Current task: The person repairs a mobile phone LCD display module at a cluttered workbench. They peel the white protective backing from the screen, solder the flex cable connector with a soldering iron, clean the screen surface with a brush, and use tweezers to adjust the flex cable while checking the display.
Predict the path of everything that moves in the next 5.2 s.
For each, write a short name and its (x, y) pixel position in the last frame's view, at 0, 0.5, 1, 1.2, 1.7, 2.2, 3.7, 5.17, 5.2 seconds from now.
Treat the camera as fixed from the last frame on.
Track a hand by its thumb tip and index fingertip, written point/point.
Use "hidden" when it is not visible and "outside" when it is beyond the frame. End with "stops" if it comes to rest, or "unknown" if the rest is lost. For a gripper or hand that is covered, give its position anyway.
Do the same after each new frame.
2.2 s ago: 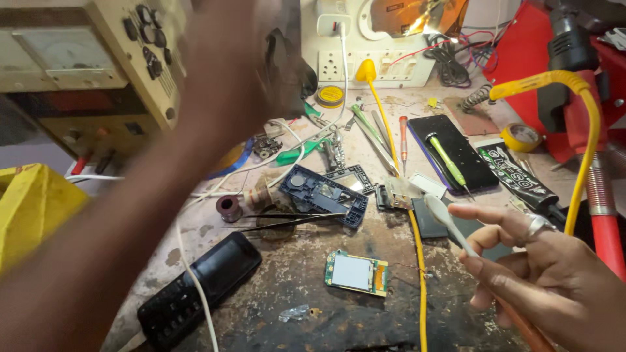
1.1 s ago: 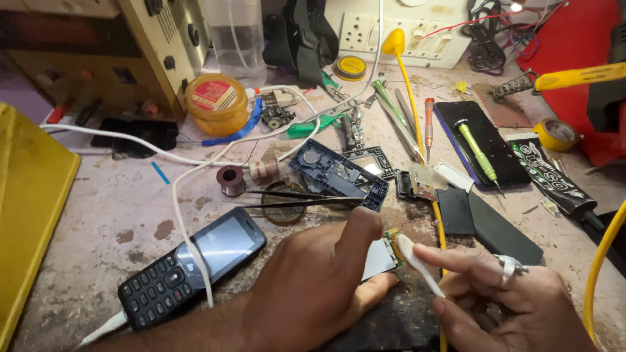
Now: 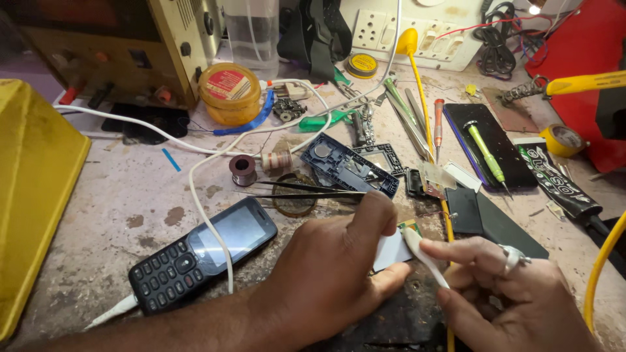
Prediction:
white and orange toothbrush: (448, 290) (448, 283) (454, 292) (448, 280) (455, 292) (454, 277) (445, 275) (442, 298) (438, 297)
left hand: (407, 273)/(384, 220) (413, 278)/(389, 224) (409, 270)/(385, 218) (409, 276)/(389, 222) (408, 274)/(386, 221) (409, 283)/(388, 224) (404, 277)/(381, 221) (390, 273)/(368, 222) (391, 274)/(369, 223)
right hand: (448, 297)/(439, 253) (443, 289)/(436, 246) (446, 292)/(443, 247) (448, 295)/(440, 245) (447, 291)/(444, 245) (445, 289)/(442, 235) (446, 295)/(440, 243) (436, 301)/(425, 252) (435, 301)/(423, 252)

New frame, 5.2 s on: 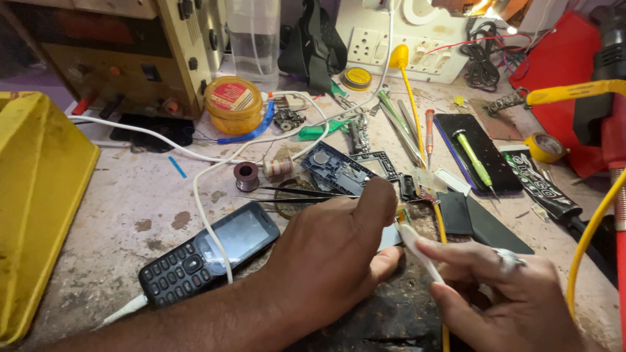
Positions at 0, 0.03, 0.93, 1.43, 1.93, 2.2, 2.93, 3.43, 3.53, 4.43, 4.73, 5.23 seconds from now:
white and orange toothbrush: (442, 284) (439, 283) (456, 268) (453, 268) (446, 273) (510, 238) (466, 205) (484, 166) (476, 184) (451, 182) (450, 188) (442, 192)
phone LCD module on green circuit board: (389, 235) (389, 236) (402, 245) (405, 243) (402, 247) (409, 244) (393, 241) (371, 224) (375, 225) (383, 220) (387, 224) (385, 227)
left hand: (396, 259)/(376, 212) (397, 259)/(377, 213) (409, 267)/(392, 225) (412, 265)/(397, 222) (419, 272)/(394, 220) (424, 272)/(400, 216) (402, 264)/(392, 210) (378, 244)/(377, 184) (381, 247)/(380, 183) (386, 244)/(392, 176) (389, 246)/(397, 178) (392, 250)/(395, 188)
right hand: (437, 288)/(425, 242) (436, 288)/(424, 243) (447, 278)/(443, 231) (446, 276)/(443, 231) (449, 271)/(446, 226) (514, 222)/(489, 195) (428, 210)/(415, 215) (465, 174)/(472, 125) (456, 189)/(449, 149) (436, 229)/(423, 206) (434, 234)/(424, 215) (423, 246)/(414, 232)

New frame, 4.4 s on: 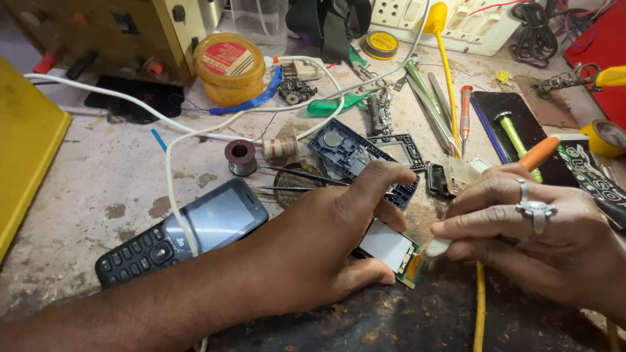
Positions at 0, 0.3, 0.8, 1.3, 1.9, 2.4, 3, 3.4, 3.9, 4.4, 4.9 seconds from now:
white and orange toothbrush: (489, 194) (488, 202) (478, 209) (477, 215) (481, 206) (477, 212) (488, 210) (478, 216) (476, 218) (480, 226) (477, 218)
phone LCD module on green circuit board: (386, 245) (392, 251) (389, 257) (388, 259) (385, 259) (384, 260) (386, 262) (383, 263) stops
left hand: (389, 279)/(404, 182) (392, 282)/(411, 186) (397, 289)/(407, 200) (396, 287)/(403, 204) (390, 287)/(400, 208) (392, 288)/(398, 210) (389, 292)/(394, 218) (388, 290)/(393, 219) (390, 297)/(396, 220) stops
right hand: (460, 256)/(445, 224) (458, 265)/(447, 238) (441, 283)/(431, 264) (441, 289)/(426, 269) (435, 284)/(422, 267) (438, 285)/(423, 265) (443, 289)/(433, 263) (436, 298)/(421, 275) (432, 298)/(420, 275) (448, 319)/(432, 293) (434, 303)/(427, 284)

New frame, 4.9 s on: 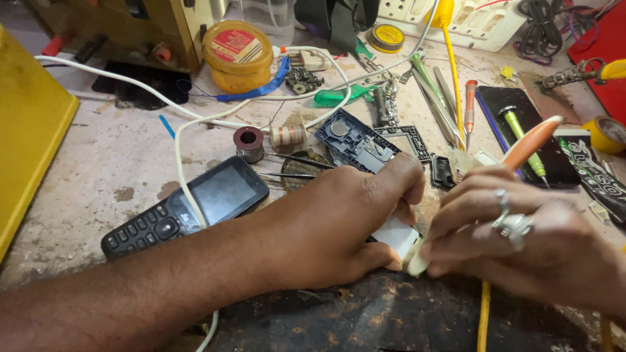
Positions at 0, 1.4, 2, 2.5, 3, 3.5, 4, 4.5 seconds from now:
white and orange toothbrush: (484, 191) (500, 182) (495, 189) (495, 186) (489, 196) (499, 189) (497, 189) (489, 203)
right hand: (441, 272)/(436, 253) (441, 266)/(431, 248) (435, 268)/(425, 243) (444, 269)/(434, 248) (441, 269)/(433, 248) (440, 269)/(433, 245) (437, 272)/(435, 253) (449, 278)/(444, 257)

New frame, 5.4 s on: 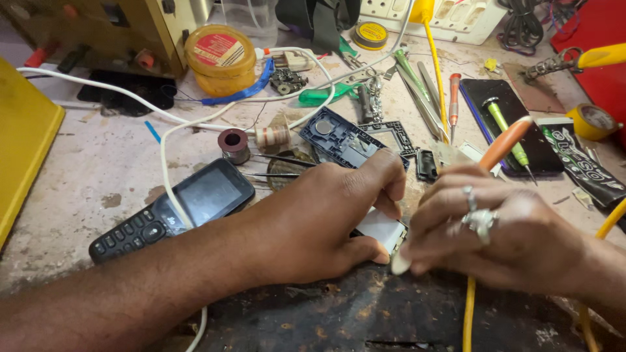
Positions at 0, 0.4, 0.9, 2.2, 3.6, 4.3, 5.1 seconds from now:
white and orange toothbrush: (464, 191) (477, 176) (468, 186) (513, 181) (512, 184) (551, 150) (580, 177)
phone LCD module on green circuit board: (380, 230) (382, 230) (381, 231) (386, 224) (384, 225) (380, 230) (398, 227)
left hand: (383, 255)/(391, 190) (383, 256)/(392, 191) (383, 256)/(392, 190) (388, 263)/(394, 171) (387, 259)/(388, 178) (381, 258)/(388, 193) (407, 259)/(403, 203)
right hand: (424, 268)/(418, 252) (428, 269)/(422, 257) (423, 271)/(415, 255) (473, 185)/(462, 172) (465, 170)/(457, 133) (502, 129)/(500, 95) (561, 114)/(557, 95)

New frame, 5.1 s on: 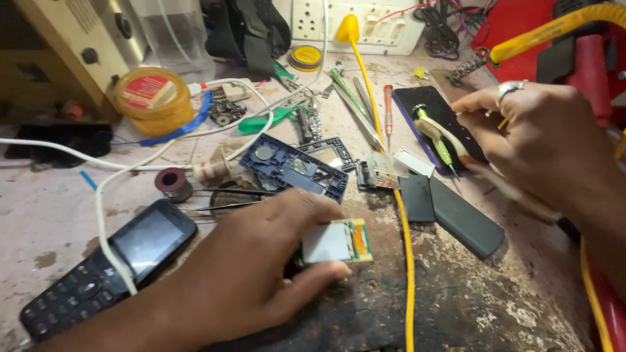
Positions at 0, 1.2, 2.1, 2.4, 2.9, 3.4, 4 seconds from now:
white and orange toothbrush: (484, 174) (464, 176) (519, 163) (522, 204) stops
phone LCD module on green circuit board: (331, 242) (287, 255) (305, 310) outside (317, 348) (300, 307) (337, 252)
black tweezers: (245, 198) (245, 198) (245, 198) (245, 198) (216, 237) (332, 165) (472, 187)
left hand: (340, 270)/(335, 220) (294, 283)/(293, 215) (316, 349)/(316, 260) outside/(337, 311) outside/(315, 318) (302, 348)/(295, 275) (350, 279)/(336, 218)
right hand: (465, 121)/(461, 105) (467, 153)/(451, 124) (474, 179)/(488, 163) (387, 267)/(349, 212) (211, 261)/(200, 223) (300, 183)/(296, 166) (441, 202)/(421, 183)

